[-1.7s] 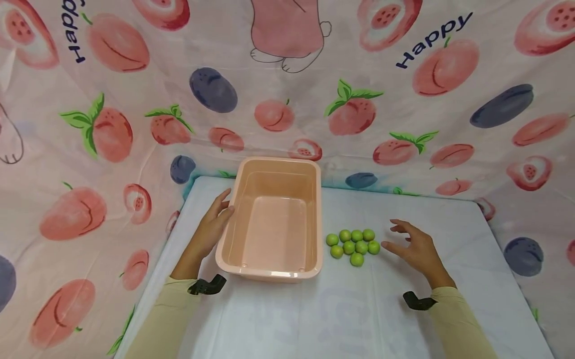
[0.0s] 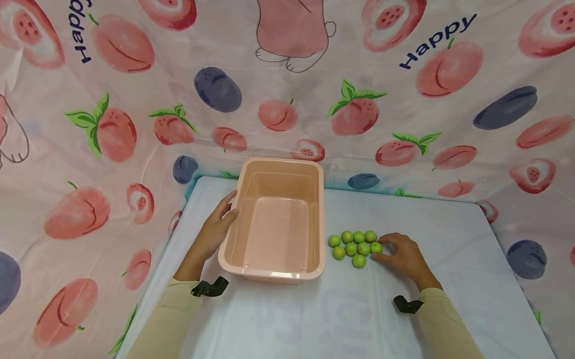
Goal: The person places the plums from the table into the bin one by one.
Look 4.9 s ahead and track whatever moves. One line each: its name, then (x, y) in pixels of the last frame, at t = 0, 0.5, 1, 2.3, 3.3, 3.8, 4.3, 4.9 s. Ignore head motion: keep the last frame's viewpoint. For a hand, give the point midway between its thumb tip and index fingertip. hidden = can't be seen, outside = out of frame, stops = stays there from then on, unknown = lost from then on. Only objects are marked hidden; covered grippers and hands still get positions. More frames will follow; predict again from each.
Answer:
green plum: (376, 248) (378, 248) (377, 241) (366, 207) (346, 186) (334, 179) (321, 171) (303, 166)
right hand: (376, 249) (378, 249) (378, 240) (364, 208) (343, 187) (329, 181) (317, 174) (296, 169)

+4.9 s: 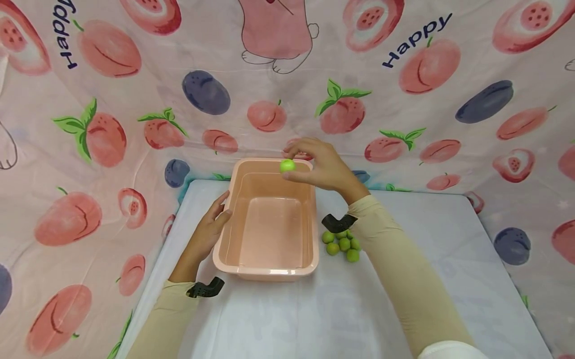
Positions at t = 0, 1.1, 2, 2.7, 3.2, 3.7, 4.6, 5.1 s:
green plum: (287, 167) (271, 169) (295, 267) stops
right hand: (286, 169) (272, 172) (274, 172) (308, 172) (338, 179) (357, 195) (369, 216) (365, 226)

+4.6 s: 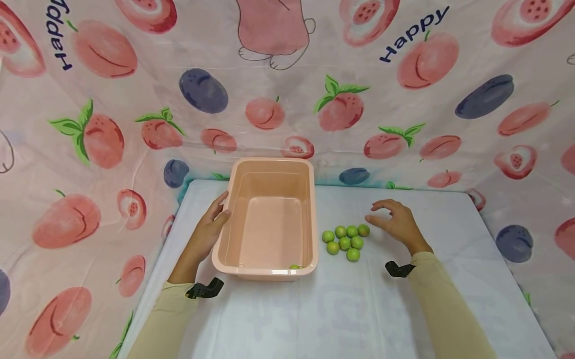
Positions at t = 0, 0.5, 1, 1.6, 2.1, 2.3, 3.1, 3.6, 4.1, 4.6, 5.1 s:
green plum: (364, 230) (364, 230) (363, 230) (363, 231) (364, 230) (364, 229) (364, 228) (364, 218) (363, 208) (360, 197) (353, 185)

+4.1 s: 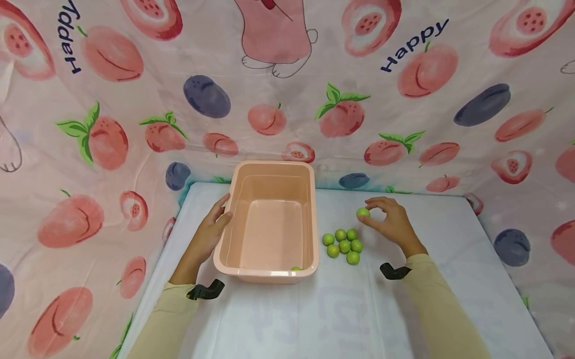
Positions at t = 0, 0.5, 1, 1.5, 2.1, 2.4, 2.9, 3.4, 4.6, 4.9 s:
green plum: (363, 213) (360, 203) (354, 191) (347, 185) (338, 181) (332, 178) (323, 173) (305, 168) (278, 172) (296, 214)
right hand: (363, 215) (360, 204) (356, 194) (348, 188) (338, 183) (332, 180) (323, 175) (306, 171) (279, 175) (278, 176)

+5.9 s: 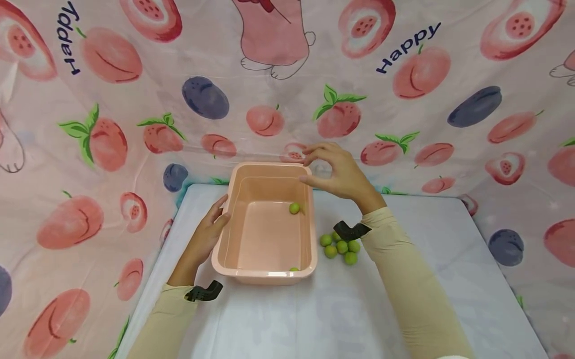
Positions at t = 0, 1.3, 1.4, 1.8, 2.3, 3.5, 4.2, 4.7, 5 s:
green plum: (350, 234) (350, 234) (350, 234) (350, 234) (350, 234) (350, 233) (349, 231) (348, 218) (348, 212)
right hand: (303, 175) (350, 193) (350, 197) (351, 207) (350, 221) (350, 231) (351, 228) (350, 217) (350, 212)

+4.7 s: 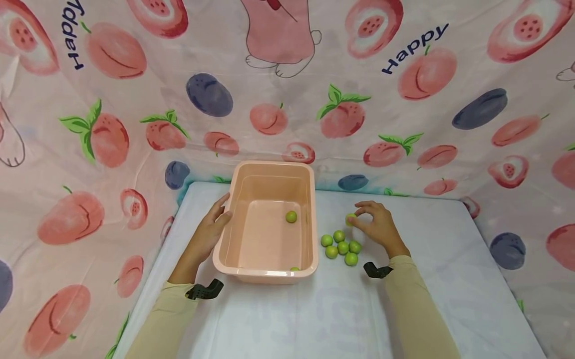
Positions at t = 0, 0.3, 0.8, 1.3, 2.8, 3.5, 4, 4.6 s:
green plum: (350, 219) (351, 213) (349, 203) (347, 193) (320, 165) (294, 162) (280, 166) (274, 168)
right hand: (352, 219) (352, 214) (350, 203) (347, 194) (322, 169) (295, 166) (280, 169) (276, 171)

